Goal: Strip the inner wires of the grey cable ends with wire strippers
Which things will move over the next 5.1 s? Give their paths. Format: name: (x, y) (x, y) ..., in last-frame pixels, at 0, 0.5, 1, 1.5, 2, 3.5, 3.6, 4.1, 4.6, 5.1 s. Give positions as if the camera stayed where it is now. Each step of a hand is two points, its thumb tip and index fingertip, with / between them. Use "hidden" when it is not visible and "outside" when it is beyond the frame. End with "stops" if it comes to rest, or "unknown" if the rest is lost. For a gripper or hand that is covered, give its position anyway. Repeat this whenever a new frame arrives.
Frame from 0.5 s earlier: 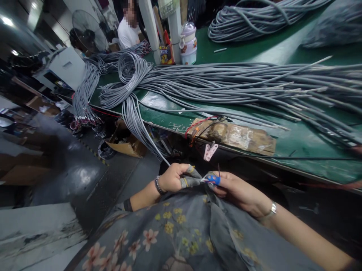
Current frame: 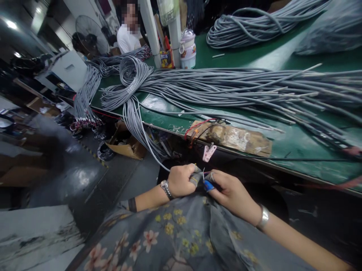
black wire stripper pliers: (338, 145) (356, 145) (356, 138) (217, 175) (214, 174) (215, 169) (215, 169) (216, 174) (218, 177) (217, 178)
left hand: (196, 178)/(198, 175) (199, 178)/(194, 178) (201, 170)/(194, 171) (202, 167)/(196, 170) (204, 169)/(196, 171) (202, 166)/(195, 170) (202, 166)/(194, 170) (203, 167)/(195, 171) (208, 177)/(198, 176) (213, 183)/(196, 179)
right hand: (208, 182)/(212, 189) (308, 143)/(310, 143) (336, 145)/(329, 153) (221, 178)/(213, 171) (218, 174)/(215, 175) (220, 172)/(215, 169) (219, 172)/(215, 168) (219, 178)/(213, 173) (210, 179)/(209, 183) (213, 180)/(221, 190)

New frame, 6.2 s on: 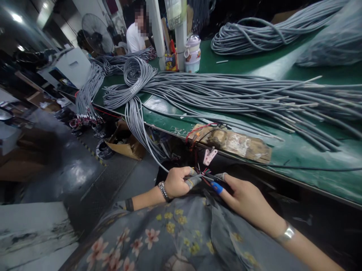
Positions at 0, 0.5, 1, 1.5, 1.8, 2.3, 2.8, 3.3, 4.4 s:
black wire stripper pliers: (218, 181) (215, 181) (215, 182) (219, 181) (217, 182) (216, 181) (216, 185) (219, 185) (211, 176)
left hand: (199, 179)/(196, 181) (199, 182)/(196, 182) (200, 184)/(195, 183) (199, 179)/(195, 179) (200, 183)/(193, 185) (199, 182)/(196, 181) (201, 184)/(197, 183) (198, 172)/(189, 172) (204, 184)/(196, 181)
right hand: (214, 183)/(221, 191) (213, 185)/(216, 191) (212, 184)/(217, 192) (217, 185)/(223, 191) (216, 184)/(226, 191) (215, 183)/(223, 191) (216, 187)/(221, 195) (217, 185)/(222, 191) (207, 180)/(215, 186)

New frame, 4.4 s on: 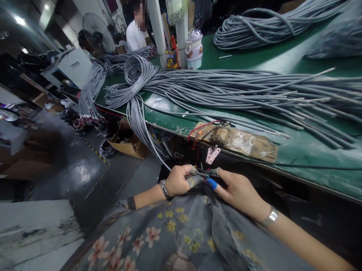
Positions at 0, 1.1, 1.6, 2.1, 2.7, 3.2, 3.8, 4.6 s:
grey multi-core cable: (174, 113) (179, 117) (191, 137) (160, 170) (166, 170) stops
black wire stripper pliers: (214, 175) hidden hidden (310, 151) stops
left hand: (206, 183)/(198, 179) (188, 122)/(192, 115) (202, 150)/(210, 144) (192, 189)/(186, 189) (201, 183)/(200, 178) (199, 182)/(196, 182) (201, 184)/(198, 185) (204, 181)/(198, 181)

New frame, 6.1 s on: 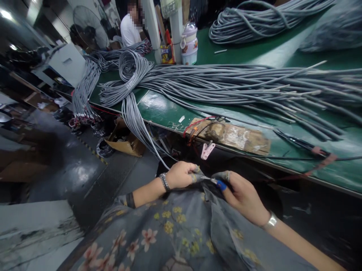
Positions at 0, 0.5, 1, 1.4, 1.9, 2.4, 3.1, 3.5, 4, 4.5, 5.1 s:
grey multi-core cable: (166, 166) (168, 166) (170, 165) (170, 165) (172, 166) (167, 164) (170, 165) (168, 164) (171, 160) (168, 164) (165, 159)
left hand: (201, 181)/(200, 182) (206, 179)/(203, 177) (210, 181)/(201, 176) (209, 184)/(198, 181) (208, 192)/(200, 186) (203, 175)/(193, 174) (202, 182)/(196, 180) (199, 181)/(194, 179) (202, 191)/(198, 189) (202, 191)/(199, 187) (203, 167)/(198, 163)
right hand: (218, 180)/(215, 182) (211, 181)/(216, 182) (209, 174)/(214, 180) (208, 169)/(210, 176) (204, 177)/(212, 187) (206, 182)/(202, 168) (203, 173)/(209, 180) (207, 184)/(202, 173) (212, 167)/(218, 178) (201, 175)/(211, 182) (209, 143)/(206, 155)

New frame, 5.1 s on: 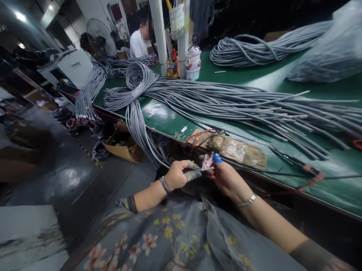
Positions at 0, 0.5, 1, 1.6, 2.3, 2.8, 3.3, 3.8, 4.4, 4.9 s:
grey multi-core cable: (167, 166) (169, 167) (166, 169) (167, 166) (166, 169) (166, 173) (161, 174) (160, 174) stops
left hand: (206, 177)/(200, 172) (208, 180)/(203, 177) (203, 192)/(198, 186) (205, 178)/(199, 173) (203, 184)/(197, 181) (200, 192)/(196, 191) (193, 188)/(190, 189) (191, 188)/(187, 190) (193, 188)/(187, 190) (193, 186)/(191, 188)
right hand: (212, 154)/(208, 165) (210, 153)/(207, 163) (216, 157)/(208, 170) (212, 155)/(208, 165) (219, 159)/(207, 165) (205, 179)/(208, 189) (221, 182)/(221, 186) (215, 185)/(224, 194) (214, 187)/(221, 198) (222, 187)/(229, 195)

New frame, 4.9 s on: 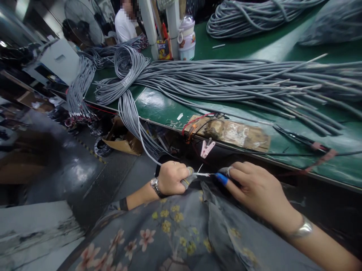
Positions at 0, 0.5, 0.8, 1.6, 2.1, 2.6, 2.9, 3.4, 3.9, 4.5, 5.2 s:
grey multi-core cable: (158, 163) (161, 163) (162, 165) (163, 166) (163, 159) (159, 160) (160, 162) (162, 164) (161, 164) (168, 165) (163, 161)
black wire stripper pliers: (300, 139) (300, 139) (300, 139) (300, 139) (304, 135) (287, 159) (222, 168) (215, 168) (210, 175) (227, 167) (220, 166)
left hand: (191, 176)/(189, 177) (194, 179)/(189, 180) (194, 171)/(192, 171) (194, 172)/(195, 171) (198, 171)/(194, 171) (196, 162)/(190, 165) (200, 161)/(192, 165) (203, 167)/(195, 169) (200, 165)/(193, 167) (205, 175)/(204, 172) (200, 161)/(191, 166)
right hand: (221, 174)/(228, 181) (208, 176)/(217, 185) (206, 170)/(209, 177) (204, 178)/(206, 186) (290, 139)/(296, 141) (281, 155)/(276, 159) (226, 172)/(220, 172) (220, 172)/(217, 173) (214, 177)/(209, 176) (212, 171)/(212, 173) (220, 170)/(213, 163)

